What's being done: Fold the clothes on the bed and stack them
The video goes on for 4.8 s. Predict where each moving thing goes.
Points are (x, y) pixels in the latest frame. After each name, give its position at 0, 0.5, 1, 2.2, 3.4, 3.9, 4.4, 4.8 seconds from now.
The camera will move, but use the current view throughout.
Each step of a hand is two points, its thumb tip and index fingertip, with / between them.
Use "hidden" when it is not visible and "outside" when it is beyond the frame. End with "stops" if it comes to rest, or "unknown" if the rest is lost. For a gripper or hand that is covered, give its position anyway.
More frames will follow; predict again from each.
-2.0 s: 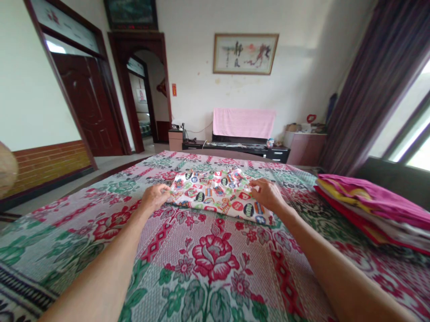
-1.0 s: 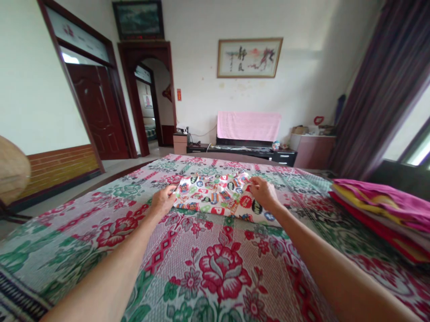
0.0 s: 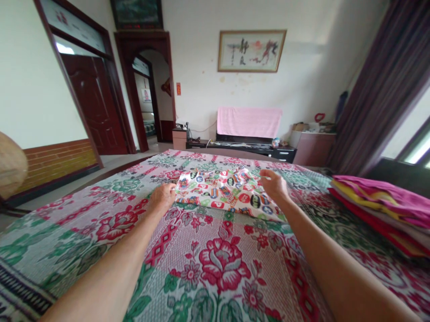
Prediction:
white garment with colorful logo print: (220, 191) (226, 191) (223, 191) (220, 191) (216, 202) (216, 212) stops
left hand: (171, 191)/(175, 187) (194, 196)/(195, 195) (193, 199)/(194, 197) (179, 196)/(179, 196) (165, 211)/(171, 216) (172, 201)/(174, 203) (190, 185)/(192, 185) (182, 179)/(184, 179)
right hand: (263, 179)/(259, 175) (278, 195)/(274, 194) (268, 200)/(269, 201) (250, 219)/(249, 215) (268, 231)/(268, 236) (255, 208)/(251, 210) (250, 205)/(244, 206) (250, 205)/(244, 206)

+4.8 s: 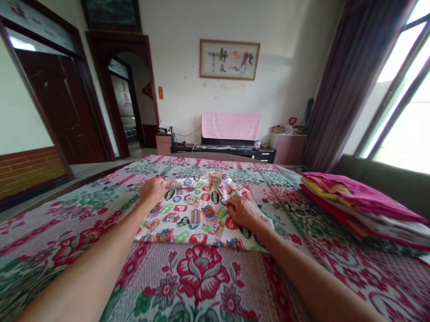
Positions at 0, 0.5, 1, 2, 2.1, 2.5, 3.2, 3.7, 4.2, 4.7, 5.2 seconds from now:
white garment with colorful logo print: (198, 215) (199, 215) (200, 214) (201, 217) (201, 219) (204, 215) (203, 215) (200, 218) (207, 217) stops
left hand: (162, 185)/(164, 185) (161, 193)/(163, 194) (160, 194)/(162, 194) (159, 194)/(163, 194) (159, 194)/(163, 195) (161, 189)/(164, 188) (162, 188)/(166, 185) (159, 190)/(162, 191) (187, 192)/(189, 191) (196, 202)/(202, 199) (196, 202)/(201, 202)
right hand: (230, 207)/(225, 207) (232, 203)/(226, 202) (224, 179)/(226, 172) (227, 180)/(225, 184) unknown

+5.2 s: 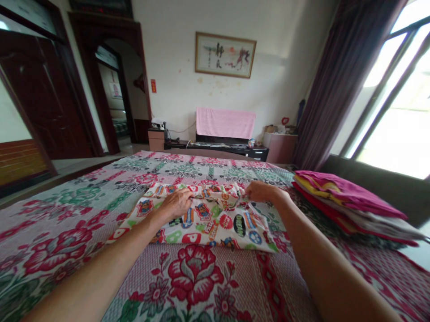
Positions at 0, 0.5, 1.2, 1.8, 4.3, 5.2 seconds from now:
left hand: (189, 199)/(195, 199) (189, 198)/(194, 197) (183, 192)/(190, 191) (201, 206)/(209, 204) (168, 191)/(166, 190) (166, 191)/(162, 187)
right hand: (251, 195)/(246, 200) (219, 202)/(219, 203) (227, 183)/(224, 187) (238, 187)/(233, 184) (216, 202)/(217, 191) (240, 188)/(238, 185)

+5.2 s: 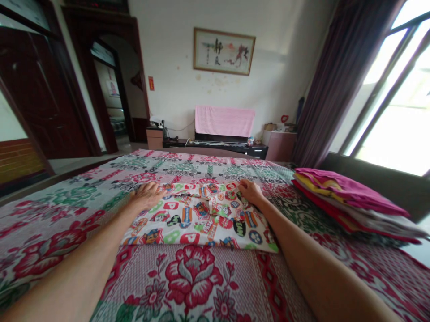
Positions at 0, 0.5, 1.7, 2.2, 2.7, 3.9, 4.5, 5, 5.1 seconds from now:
left hand: (164, 190)/(160, 186) (164, 190)/(161, 186) (164, 189)/(159, 186) (164, 189)/(159, 187) (154, 199)/(156, 201) (152, 207)/(154, 201) stops
right hand: (239, 186)/(237, 183) (233, 184)/(233, 188) (239, 179)/(240, 177) (247, 184)/(244, 187) (257, 197)/(250, 195) (247, 186)/(245, 188) (210, 197)/(208, 195) (208, 195)/(205, 195) (201, 201)/(197, 194)

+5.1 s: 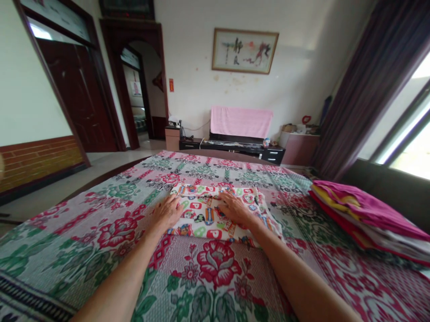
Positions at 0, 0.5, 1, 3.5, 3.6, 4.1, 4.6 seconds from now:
right hand: (221, 204)/(217, 197) (199, 197)/(195, 190) (197, 204)/(193, 196) (256, 202)/(253, 202) (251, 201)/(248, 202) (247, 205)/(243, 206) (247, 205)/(243, 207)

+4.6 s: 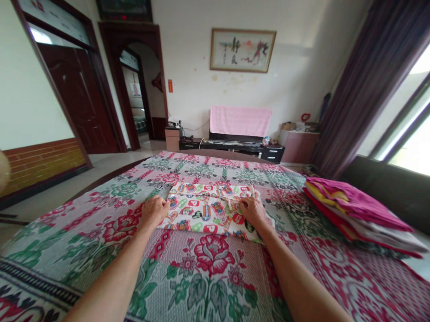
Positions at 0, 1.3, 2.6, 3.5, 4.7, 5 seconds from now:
left hand: (167, 202)/(164, 207) (165, 211)/(166, 211) (164, 211)/(165, 209) (164, 212)/(164, 213) (168, 202)/(169, 200) (168, 201)/(169, 199)
right hand: (243, 202)/(239, 204) (238, 211)/(232, 204) (255, 211)/(251, 210) (247, 207)/(245, 207) (249, 196)/(247, 195) (248, 197)/(247, 194)

